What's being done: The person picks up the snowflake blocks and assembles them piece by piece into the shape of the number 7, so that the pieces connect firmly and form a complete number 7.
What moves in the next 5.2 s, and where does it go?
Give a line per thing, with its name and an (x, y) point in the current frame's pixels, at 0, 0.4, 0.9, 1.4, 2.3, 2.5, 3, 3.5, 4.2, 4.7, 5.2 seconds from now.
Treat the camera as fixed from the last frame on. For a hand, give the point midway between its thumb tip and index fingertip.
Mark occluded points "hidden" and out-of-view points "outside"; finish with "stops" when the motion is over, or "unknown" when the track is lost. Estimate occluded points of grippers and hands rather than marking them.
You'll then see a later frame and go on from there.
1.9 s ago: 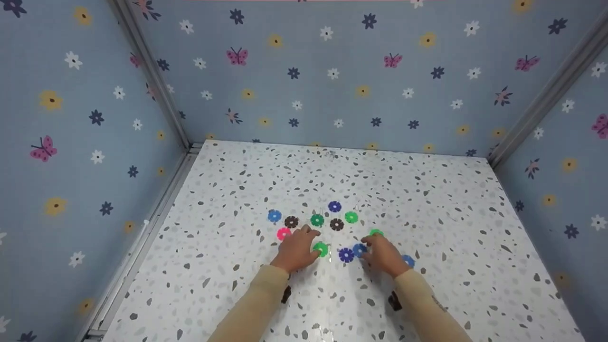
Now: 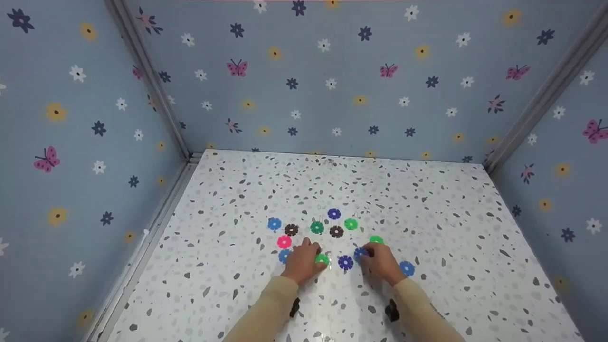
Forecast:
light green snowflake block: (322, 259) (323, 260) (326, 250) (336, 246) (342, 249) (343, 249) (344, 252) (345, 254) (345, 255) (346, 256) (347, 250)
left hand: (319, 252) (318, 255) (323, 249) (330, 244) (335, 246) (335, 246) (335, 248) (334, 249) (334, 252) (336, 251) (338, 246)

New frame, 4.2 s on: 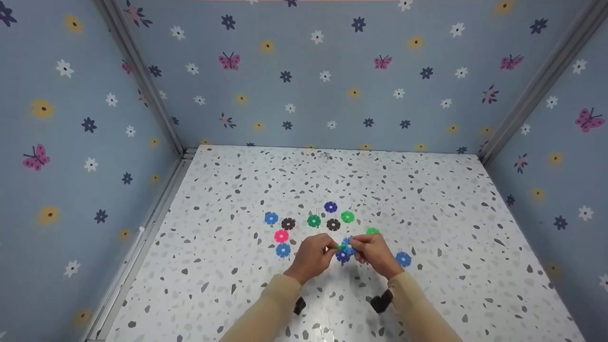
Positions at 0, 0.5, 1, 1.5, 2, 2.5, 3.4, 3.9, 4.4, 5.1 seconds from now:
light green snowflake block: (342, 248) (343, 248) (344, 242) (346, 243) (352, 243) (356, 238) (366, 230) (377, 223) (377, 228) (369, 232)
light blue snowflake block: (348, 245) (349, 245) (350, 241) (357, 241) (364, 241) (369, 239) (378, 227) (386, 223) (384, 226) (376, 226)
dark blue snowflake block: (342, 256) (342, 256) (342, 256) (342, 256) (342, 256) (343, 254) (342, 254) (342, 247) (345, 241) (348, 236)
left hand: (331, 245) (333, 244) (334, 239) (338, 238) (330, 242) (337, 245) (336, 250) (340, 246) (344, 240) (344, 237)
right hand: (342, 239) (342, 239) (343, 234) (339, 232) (345, 233) (350, 233) (360, 223) (376, 217) (375, 219) (368, 219)

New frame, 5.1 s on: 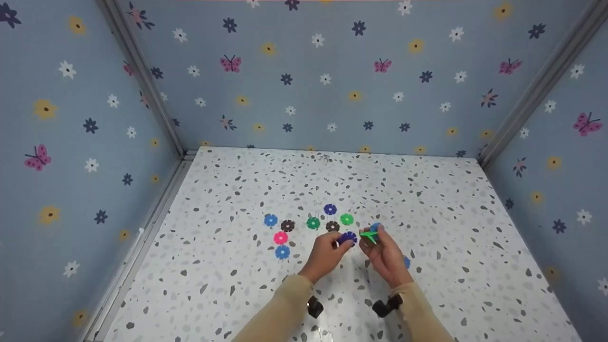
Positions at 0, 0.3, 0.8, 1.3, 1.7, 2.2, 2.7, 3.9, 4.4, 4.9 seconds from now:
light green snowflake block: (369, 235) (366, 234) (362, 235) (360, 236) (360, 237) (358, 239) (356, 241) (350, 249) (352, 254) (354, 253)
light blue snowflake block: (375, 228) (372, 229) (372, 229) (371, 230) (372, 230) (370, 232) (369, 234) (356, 258) (358, 263) (361, 263)
left hand: (343, 239) (341, 236) (342, 239) (341, 241) (341, 241) (340, 242) (339, 244) (335, 234) (330, 237) (294, 235)
right hand: (368, 221) (364, 220) (361, 221) (357, 222) (356, 223) (354, 225) (353, 227) (341, 238) stops

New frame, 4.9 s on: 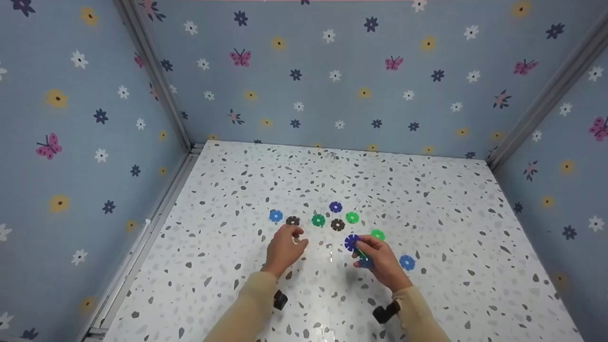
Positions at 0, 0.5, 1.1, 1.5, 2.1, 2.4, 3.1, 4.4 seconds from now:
light blue snowflake block: (286, 246) (285, 245) (290, 246) (311, 237) (328, 233) (331, 233) (341, 239) (345, 241)
left hand: (298, 232) (281, 236) (284, 242) (309, 234) (324, 224) (329, 222) (337, 228) (340, 230)
right hand: (348, 237) (346, 239) (348, 240) (345, 242) (343, 242) (341, 242) (340, 243) (339, 248)

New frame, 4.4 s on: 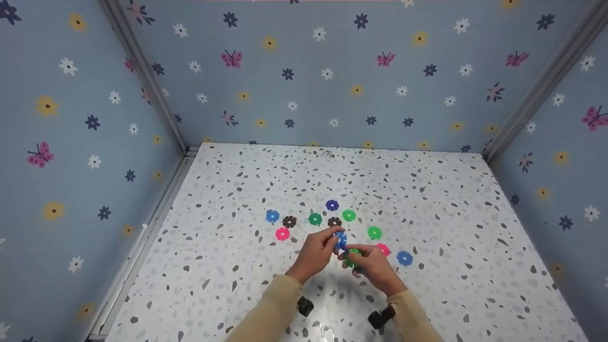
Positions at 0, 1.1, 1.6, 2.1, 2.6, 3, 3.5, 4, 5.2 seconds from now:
light green snowflake block: (353, 257) (354, 256) (355, 256) (352, 269) (358, 265) (358, 265) (355, 265) (358, 270) (357, 278)
light blue snowflake block: hidden hidden hidden hidden hidden hidden (364, 276) (362, 281) (359, 289)
dark blue snowflake block: (343, 247) (346, 246) (346, 245) hidden hidden hidden (349, 253) (349, 258) (347, 267)
light blue snowflake block: (340, 239) (345, 237) (345, 236) (340, 243) (348, 240) (349, 239) (346, 242) (347, 244) (343, 252)
pink snowflake block: (282, 234) (282, 234) (282, 234) (282, 234) (282, 232) (283, 232) (285, 236) (311, 229) (339, 238)
left hand: (336, 228) (340, 226) (340, 226) (338, 233) (293, 219) (277, 224) (281, 231) (309, 224) (337, 226)

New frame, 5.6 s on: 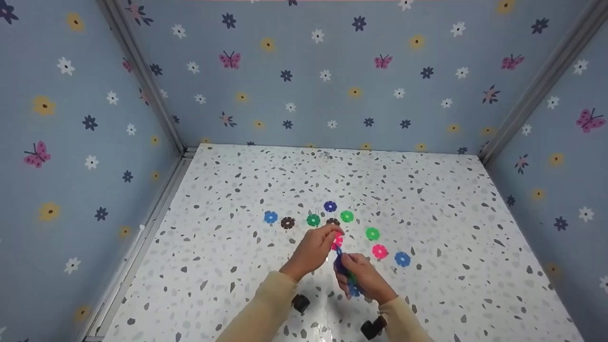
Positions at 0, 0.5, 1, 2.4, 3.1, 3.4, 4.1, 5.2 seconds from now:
light blue snowflake block: (354, 290) (356, 286) (361, 291) (366, 286) (367, 291) (367, 288) (367, 290) hidden
pink snowflake block: (337, 241) (339, 240) (340, 248) (342, 247) (341, 247) (341, 247) (340, 250) (332, 255)
brown snowflake block: (288, 222) (288, 222) (288, 222) (291, 224) (317, 226) (328, 232) (333, 238) (327, 243)
left hand: (334, 228) (335, 229) (338, 239) (285, 222) (314, 218) (324, 222) (330, 227) (323, 234)

